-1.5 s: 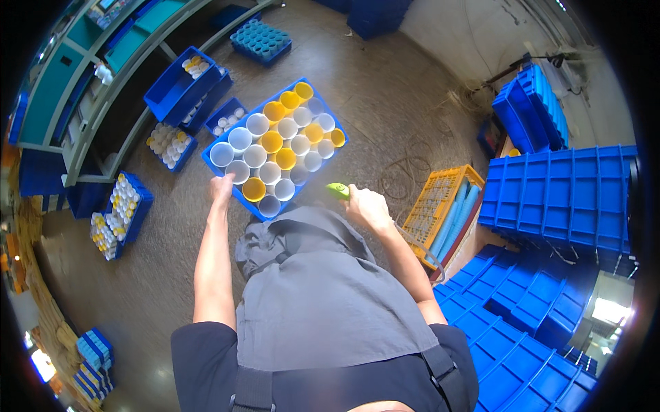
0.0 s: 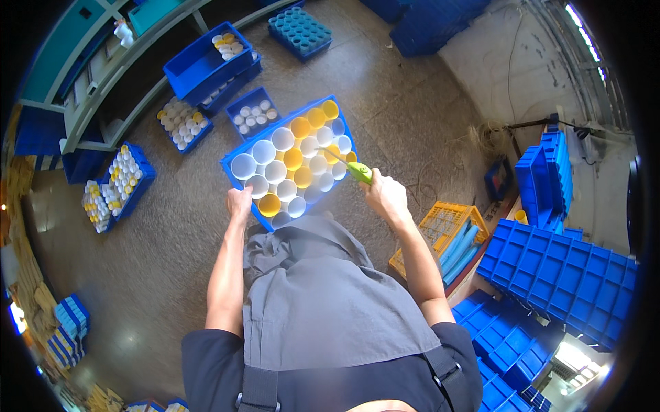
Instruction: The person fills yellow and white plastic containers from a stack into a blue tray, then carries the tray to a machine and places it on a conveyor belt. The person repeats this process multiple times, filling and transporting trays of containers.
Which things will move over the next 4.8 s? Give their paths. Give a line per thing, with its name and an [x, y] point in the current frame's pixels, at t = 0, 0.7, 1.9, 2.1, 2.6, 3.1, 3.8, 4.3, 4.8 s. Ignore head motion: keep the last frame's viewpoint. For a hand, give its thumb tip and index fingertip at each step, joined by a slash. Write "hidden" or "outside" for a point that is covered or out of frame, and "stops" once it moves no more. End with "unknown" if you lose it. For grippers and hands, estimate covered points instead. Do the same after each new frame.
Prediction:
blue tray full of cups: [292, 163] [289, 109] [311, 21] [292, 9] outside outside hidden hidden hidden
green air blow gun: [359, 172] [311, 136] [398, 9] [382, 3] [362, 14] [351, 17] [408, 103] [432, 250] [547, 388]
left hand: [252, 184]/[247, 195] [255, 135]/[251, 149] [266, 55]/[264, 61] [251, 46]/[249, 53] [213, 3]/[217, 10] [281, 18]/[278, 23] [360, 54]/[352, 57] [487, 139]/[479, 135] [514, 157]/[509, 156]
right hand: [365, 185]/[375, 182] [320, 145]/[329, 140] [402, 7]/[409, 6] [386, 1]/outside [360, 10]/[367, 13] [355, 18]/[365, 14] [400, 99]/[411, 94] [440, 237]/[429, 248] [543, 384]/[535, 393]

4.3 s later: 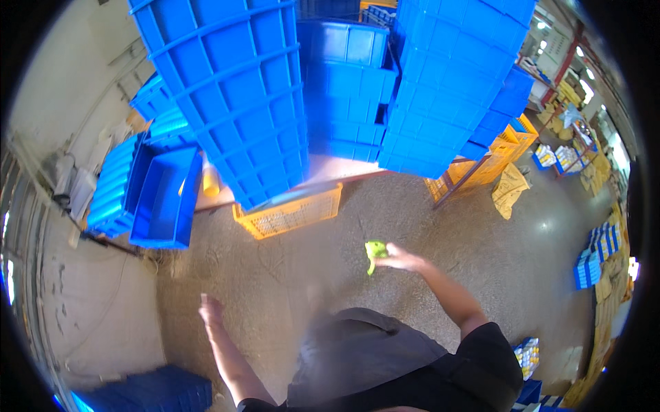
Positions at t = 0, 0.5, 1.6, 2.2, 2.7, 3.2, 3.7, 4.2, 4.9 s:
green air blow gun: [375, 252] [385, 6] [353, 17] hidden hidden hidden hidden hidden hidden
blue plastic tray: [167, 198] [169, 205] [501, 219] [550, 176] [530, 132] [528, 114] [517, 134] stops
yellow plastic cup: hidden hidden [487, 206] [546, 184] [517, 118] [504, 114] [518, 113] stops
left hand: [203, 293]/[211, 302] [168, 245]/[172, 248] [437, 260]/[433, 257] [520, 200]/[516, 197] [507, 141]/[499, 143] [512, 142]/[508, 143] [488, 151]/[483, 146] [485, 154]/[476, 150] [525, 118]/[519, 113]
right hand: [368, 263]/[372, 252] [376, 12]/[387, 12] [473, 265]/[475, 261] [533, 213]/[535, 217] [536, 155]/[537, 149] [516, 128]/[515, 123] [515, 118]/[517, 113] [518, 123]/[518, 117] [519, 112]/[514, 112]

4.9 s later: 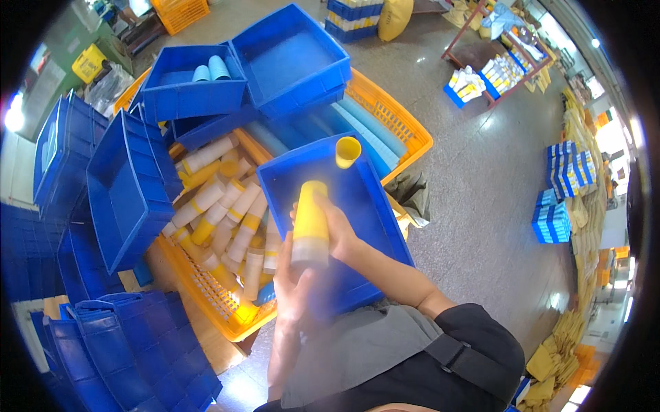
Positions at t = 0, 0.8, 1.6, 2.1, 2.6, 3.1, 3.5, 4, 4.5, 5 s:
short stack of yellow and white cups: [310, 224] [293, 213] [281, 200] hidden hidden hidden hidden hidden hidden hidden
stack of yellow and white cups: hidden hidden hidden hidden [230, 274] [241, 302] [277, 281] [289, 296] [287, 297] [297, 300]
left hand: [316, 261]/[296, 234] [273, 241]/[277, 216] [267, 210]/[268, 190] [237, 264]/[223, 264] [251, 285]/[240, 290] [271, 294]/[254, 255] [270, 278]/[291, 264] [281, 266]/[304, 265] [268, 269]/[302, 273] [285, 275]/[311, 280]
right hand: [315, 195]/[298, 203] [302, 177]/[289, 185] [327, 195]/[312, 204] [373, 173]/[349, 189] [340, 222]/[332, 222] [273, 271]/[264, 244] [303, 233]/[289, 229] [303, 202]/[291, 206] [301, 221]/[294, 227] [319, 214]/[313, 211]

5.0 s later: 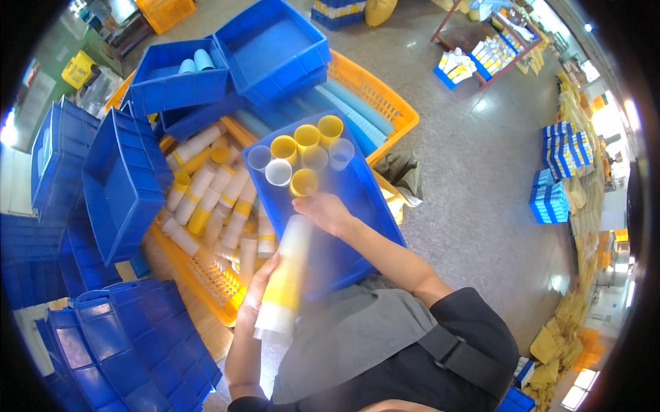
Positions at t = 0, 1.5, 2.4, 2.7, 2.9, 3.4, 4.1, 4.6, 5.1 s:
stack of yellow and white cups: [286, 278] [293, 263] [298, 261] [321, 262] [325, 250] [309, 256] hidden hidden hidden
yellow plastic cup: [304, 183] [294, 168] stops
left hand: [272, 252]/[299, 258] [278, 238]/[305, 249] [284, 266]/[307, 268] [308, 262]/[329, 264] [308, 255]/[329, 262] [317, 274]/[321, 271] [305, 242]/[319, 236] [258, 253]/[264, 245] [190, 223]/[172, 235]
right hand: [306, 193]/[300, 191] [323, 190]/[300, 206] [304, 232]/[297, 237] [341, 219]/[322, 232] [342, 205]/[321, 215] [309, 246]/[304, 247] [347, 207]/[335, 218] [355, 227]/[348, 225] [370, 234]/[369, 226]

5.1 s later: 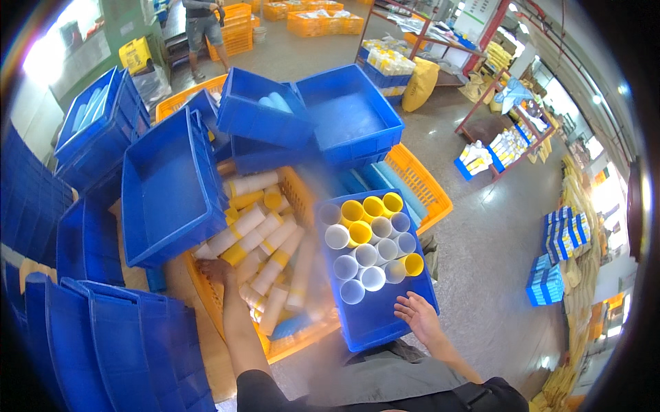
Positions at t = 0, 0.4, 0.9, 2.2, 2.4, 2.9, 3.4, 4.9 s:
short stack of white cups: [209, 257] [244, 276] [397, 323] [435, 327] [394, 322] hidden hidden hidden
left hand: [216, 257]/[194, 262] [254, 277]/[229, 269] [364, 323]/[361, 303] [374, 323]/[388, 308] [336, 322]/[346, 307] [348, 302]/[347, 292] [282, 273]/[264, 258] [311, 347]/[302, 317]
right hand: [412, 298]/[409, 293] [392, 298]/[390, 286] [385, 330]/[387, 298] [401, 328]/[409, 304] [419, 305]/[436, 273] [375, 313]/[373, 292] [389, 322]/[394, 297] [327, 273]/[340, 249]

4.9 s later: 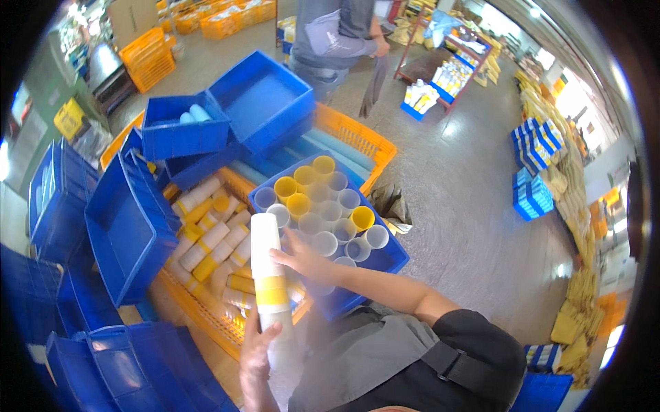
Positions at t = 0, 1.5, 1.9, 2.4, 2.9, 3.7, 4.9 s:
tall white cup stack with yellow band: [270, 288] [361, 356] [339, 362] [330, 337] [341, 336] [324, 350] hidden
few nested white cups: hidden hidden [382, 252] [359, 275] [393, 251] [367, 273] hidden
left hand: [279, 327]/[269, 301] [344, 348]/[363, 333] [321, 357]/[339, 340] [318, 333]/[328, 322] [334, 320]/[351, 319] [297, 335]/[333, 325] [263, 322]/[253, 314]
right hand: [272, 253]/[283, 227] [376, 280]/[368, 262] [382, 274]/[387, 239] [358, 286]/[349, 276] [398, 256]/[404, 253] [387, 270]/[386, 270] [341, 302]/[336, 281]

